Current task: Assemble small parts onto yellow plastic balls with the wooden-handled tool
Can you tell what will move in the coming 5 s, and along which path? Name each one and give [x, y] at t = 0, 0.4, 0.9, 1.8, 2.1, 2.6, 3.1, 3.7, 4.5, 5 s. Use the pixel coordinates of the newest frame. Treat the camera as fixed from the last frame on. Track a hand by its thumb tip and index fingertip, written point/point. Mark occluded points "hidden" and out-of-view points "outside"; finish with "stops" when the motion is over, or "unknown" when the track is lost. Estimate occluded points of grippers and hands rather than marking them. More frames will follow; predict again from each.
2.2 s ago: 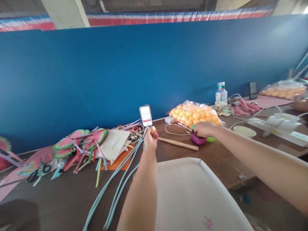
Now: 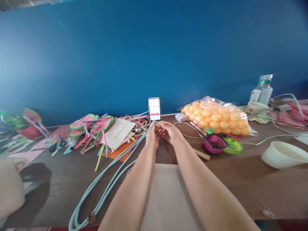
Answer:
wooden-handled hammer: [188, 149] [188, 149] [188, 149] [188, 149] [188, 149] [188, 149] [188, 149] [188, 149] [182, 146] [179, 134]
left hand: [154, 123]/[158, 125] [154, 122]/[157, 124] [154, 120]/[157, 124] [156, 119]/[157, 124] [156, 119]/[157, 124] [156, 119]/[157, 125] [156, 120]/[157, 125] [156, 120]/[157, 125] [149, 123]/[153, 125] [149, 124]/[150, 125]
right hand: [160, 124]/[161, 123] [159, 124]/[160, 123] [159, 125]/[160, 123] [160, 124]/[161, 124] [161, 124]/[162, 124] [160, 124]/[162, 124] [159, 124]/[162, 125] [158, 125]/[162, 125] [165, 140]/[166, 136] [166, 125]/[165, 121]

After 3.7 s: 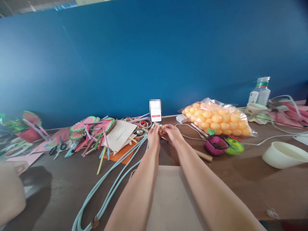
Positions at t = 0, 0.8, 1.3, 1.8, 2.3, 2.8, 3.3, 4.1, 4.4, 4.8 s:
small yellow ball with metal fitting: [160, 128] [155, 128] stops
wooden-handled hammer: [190, 150] [185, 147] [181, 135] [182, 138] [184, 137] [182, 137] stops
left hand: [158, 122]/[159, 127] [151, 125]/[154, 126] [151, 126]/[152, 127] stops
right hand: [160, 126]/[164, 127] [166, 142]/[168, 138] [168, 127]/[167, 123] [167, 128]/[165, 125] stops

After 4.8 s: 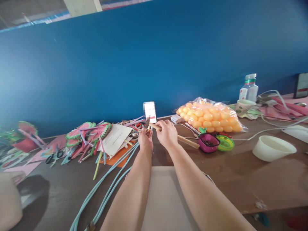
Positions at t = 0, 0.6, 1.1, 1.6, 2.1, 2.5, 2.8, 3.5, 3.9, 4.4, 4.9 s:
wooden-handled hammer: [173, 135] [174, 135] [173, 135] [174, 136] [174, 136] [174, 136] [173, 136] [172, 136] [173, 136] [172, 137] [176, 146]
right hand: [160, 128]/[157, 125] [161, 128]/[158, 125] [161, 128]/[158, 125] [160, 128]/[157, 126] [160, 129]/[157, 126] [160, 130]/[156, 127] [160, 129]/[156, 127] [160, 129]/[157, 126] [161, 129]/[158, 126] [161, 129]/[158, 127] [161, 139]/[161, 135]

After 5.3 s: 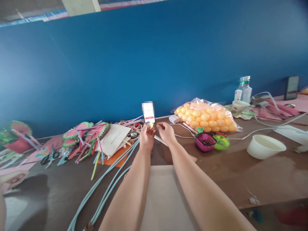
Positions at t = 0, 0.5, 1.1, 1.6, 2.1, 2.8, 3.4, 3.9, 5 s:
left hand: [146, 124]/[149, 124] [151, 124]/[153, 122] [151, 124]/[153, 122] [150, 123]/[152, 123] [150, 124]/[153, 125] [150, 127]/[153, 128] stops
right hand: [157, 126]/[156, 126] [153, 125]/[153, 122] [157, 121]/[153, 121] [152, 126]/[151, 123] [151, 128]/[151, 125] [151, 131]/[151, 129] [151, 132]/[152, 129] [151, 132]/[151, 129] [154, 127]/[154, 130]

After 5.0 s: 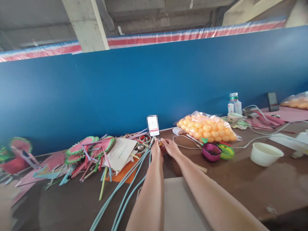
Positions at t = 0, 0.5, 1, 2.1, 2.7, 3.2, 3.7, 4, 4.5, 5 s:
small yellow ball with metal fitting: [160, 143] [161, 143] [162, 143] [163, 144] [163, 143] [163, 144] [155, 143] [153, 144] [154, 144] [156, 143]
left hand: [157, 139]/[160, 140] [157, 139]/[161, 141] [159, 139]/[162, 142] [159, 139]/[162, 142] [159, 139]/[162, 142] [159, 139]/[162, 142] [151, 139]/[154, 141] [148, 141]/[152, 142] [149, 141]/[152, 143] [151, 140]/[154, 142]
right hand: [161, 139]/[160, 142] [169, 139]/[169, 141] [214, 150]/[213, 151] [217, 153]/[212, 155] [213, 152]/[211, 153] [190, 131]/[192, 131] [160, 136]/[161, 135] [162, 138]/[162, 137] [158, 140]/[158, 140] [158, 141]/[158, 141]

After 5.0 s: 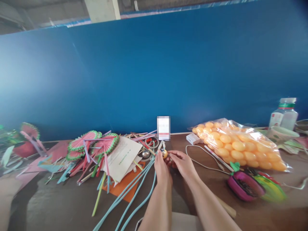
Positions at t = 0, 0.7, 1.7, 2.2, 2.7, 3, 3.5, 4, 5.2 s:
left hand: [159, 150]/[163, 151] [160, 149]/[165, 151] [162, 149]/[165, 152] [164, 148]/[166, 151] [165, 149]/[167, 149] [166, 149]/[167, 148] [166, 149]/[167, 146] stops
right hand: [169, 154]/[167, 153] [170, 155]/[170, 155] [170, 153]/[171, 154] [172, 151]/[173, 152] [174, 151]/[174, 151] [173, 151]/[173, 150] [173, 151]/[174, 152] [174, 152]/[175, 152] [174, 152]/[177, 155]

